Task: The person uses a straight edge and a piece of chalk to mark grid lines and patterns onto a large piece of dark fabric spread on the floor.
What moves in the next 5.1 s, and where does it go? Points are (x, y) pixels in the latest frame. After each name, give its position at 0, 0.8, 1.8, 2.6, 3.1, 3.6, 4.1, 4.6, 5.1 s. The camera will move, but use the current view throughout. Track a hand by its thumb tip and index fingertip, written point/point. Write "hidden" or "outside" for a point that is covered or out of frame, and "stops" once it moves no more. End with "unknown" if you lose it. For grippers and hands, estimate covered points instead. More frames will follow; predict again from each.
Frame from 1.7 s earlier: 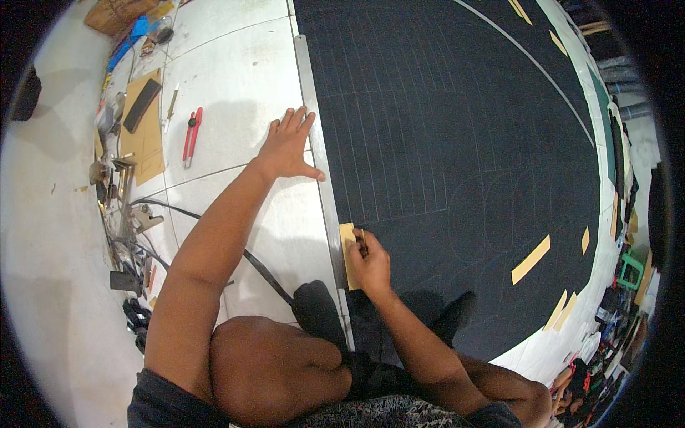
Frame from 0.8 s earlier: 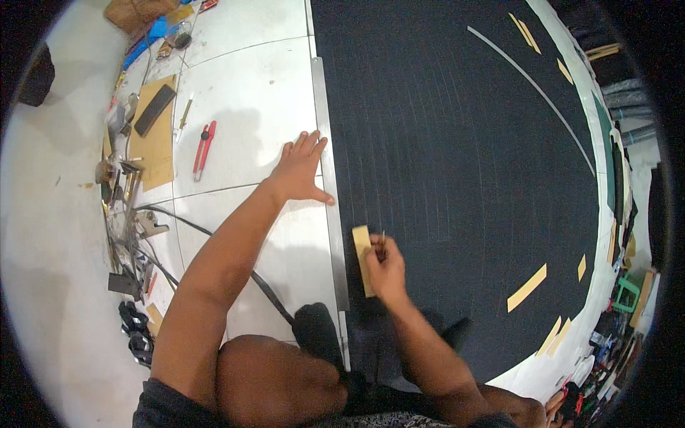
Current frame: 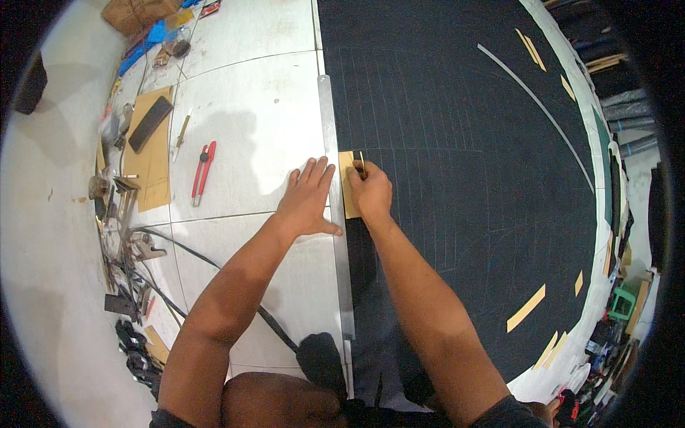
short tan cardboard strip template: (349, 184) (351, 183) (361, 316) (361, 314) (385, 306) (415, 295) stops
thin gold marking pen: (362, 162) (364, 162) (377, 300) (373, 298) (397, 290) (388, 185) (357, 151) (355, 250) (357, 297)
right hand: (352, 169)/(359, 164) (353, 170)/(359, 165) (363, 303)/(367, 294) (362, 301)/(365, 292) (389, 291)/(392, 283) (384, 181)/(377, 183) (351, 153)/(350, 148) (358, 253)/(350, 243) (359, 296)/(353, 288)

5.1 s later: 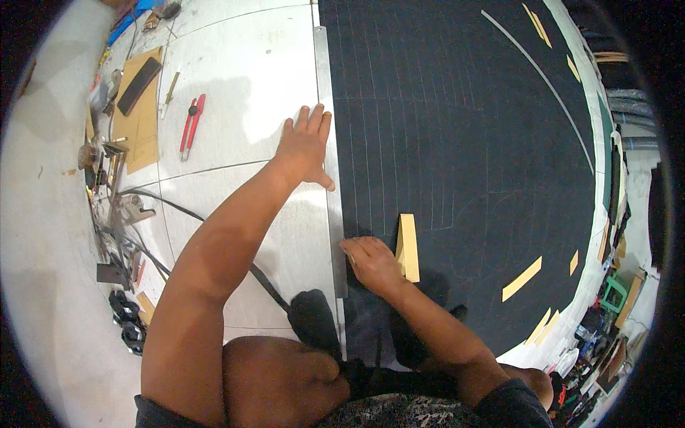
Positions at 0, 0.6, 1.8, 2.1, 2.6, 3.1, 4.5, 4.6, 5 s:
short steel ruler: (333, 160) (332, 160) (311, 167) (304, 151) (296, 151) stops
short tan cardboard strip template: (408, 248) (408, 248) (408, 248) (404, 255) (376, 283) stops
thin gold marking pen: (349, 254) (348, 97) (381, 237) (402, 229) (395, 238) (430, 233) (404, 240) (399, 240) (392, 243)
right hand: (351, 253)/(345, 243) (345, 105)/(345, 104) (377, 240)/(381, 225) (386, 244)/(403, 232) (394, 243)/(401, 231) (431, 240)/(446, 216) (403, 244)/(412, 219) (400, 244)/(408, 218) (394, 248)/(399, 220)

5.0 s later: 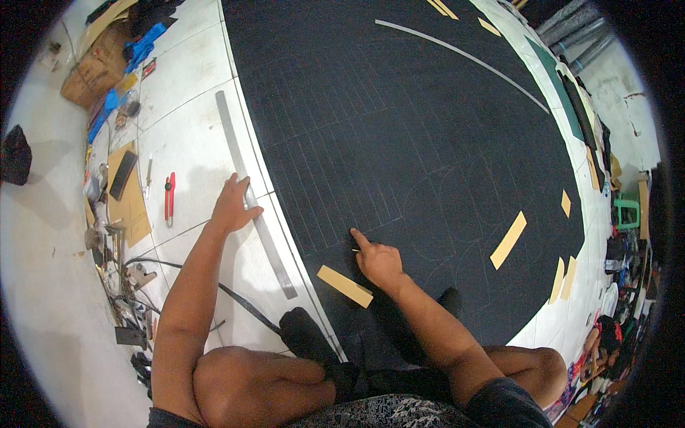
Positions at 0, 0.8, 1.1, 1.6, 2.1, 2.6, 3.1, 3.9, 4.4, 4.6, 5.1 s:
short steel ruler: (249, 196) (249, 198) (249, 198) (251, 195) (242, 184) stops
thin gold marking pen: (355, 250) (338, 257) (329, 259) (313, 267) (381, 145) (390, 120) (379, 126) (367, 128) (356, 134) (353, 134) (342, 137)
right hand: (359, 254)/(355, 229) (342, 261)/(335, 238) (334, 263)/(327, 241) (320, 268)/(312, 249) (384, 152)/(383, 136) (391, 124)/(390, 109) (381, 129)/(378, 112) (369, 133)/(365, 115) (359, 138)/(354, 120) (354, 138)/(350, 121) (345, 142)/(341, 125)

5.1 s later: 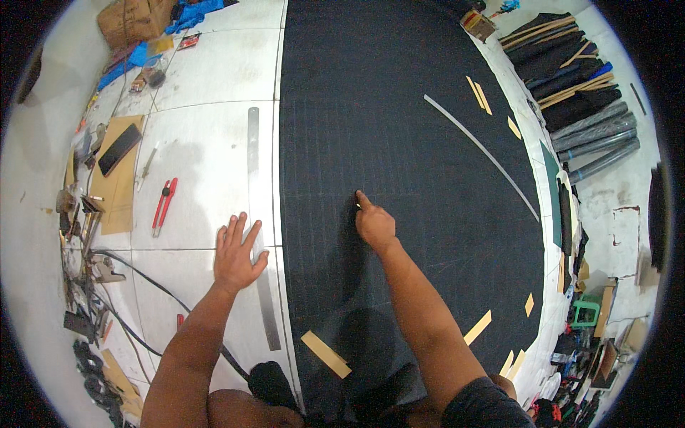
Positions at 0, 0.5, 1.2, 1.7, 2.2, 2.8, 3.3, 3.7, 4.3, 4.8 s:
short tan cardboard strip template: (326, 354) (326, 354) (326, 354) (326, 354) (310, 350) (493, 340) (448, 348) (445, 354) (517, 350) (522, 338)
thin gold marking pen: (359, 205) (346, 205) (329, 208) (318, 208) hidden hidden hidden hidden hidden hidden
long tan cardboard strip template: (477, 327) (477, 327) (477, 327) (477, 327) (477, 327) (477, 327) (458, 328) (451, 334) (511, 346) (513, 352)
left hand: (263, 254)/(256, 222) (263, 254)/(256, 222) (265, 253)/(259, 221) (264, 254)/(257, 222) (245, 244)/(244, 214) (219, 225)/(222, 201) (241, 296)/(243, 229) (372, 379)/(371, 339) outside unknown
right hand: (360, 212)/(361, 192) (348, 210)/(347, 191) (330, 213)/(329, 190) (318, 213)/(320, 193) (302, 360)/(310, 337) (484, 337)/(492, 327) (456, 324)/(462, 338) (450, 332)/(457, 343) (519, 346)/(537, 347) outside

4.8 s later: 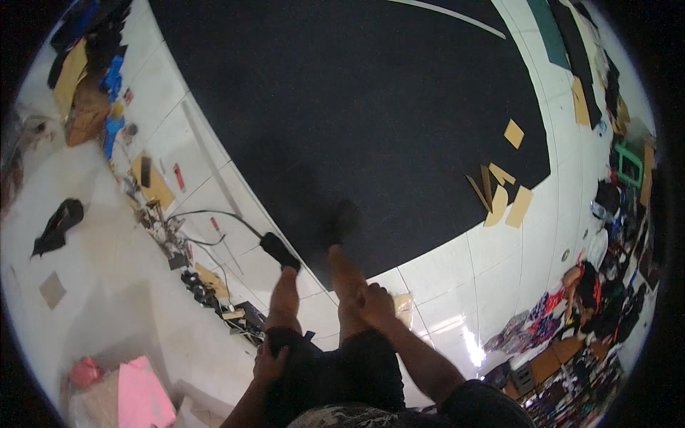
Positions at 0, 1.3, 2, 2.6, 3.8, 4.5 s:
left hand: (291, 349)/(268, 336) (374, 365)/(383, 361) (449, 332)/(454, 322) (430, 292)/(431, 287) (453, 210)/(439, 211) (442, 114)/(437, 129)
right hand: (354, 301)/(363, 292) (472, 309)/(481, 298) (562, 233)/(565, 225) (577, 228)/(574, 222) (565, 30)/(564, 32) outside

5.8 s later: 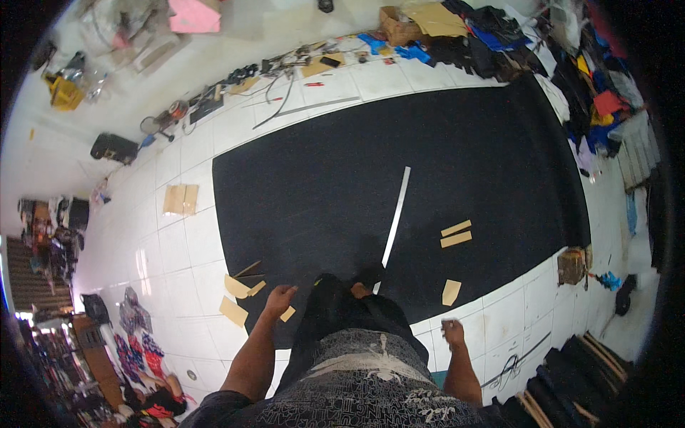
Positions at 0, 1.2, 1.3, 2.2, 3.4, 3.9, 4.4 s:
thin gold marking pen: hidden hidden hidden hidden (494, 359) (501, 364) (505, 380)
left hand: (296, 288)/(292, 289) (360, 374)/(354, 373) (375, 364)/(370, 363) (374, 412)/(370, 411) (420, 402)/(420, 402) (460, 386)/(456, 380) (487, 397)/(485, 397)
right hand: (441, 321)/(442, 325) (486, 348)/(488, 351) (514, 340)/(512, 343) (480, 347)/(482, 344) (493, 364)/(496, 356) (502, 369)/(503, 365) (511, 382)/(508, 381)

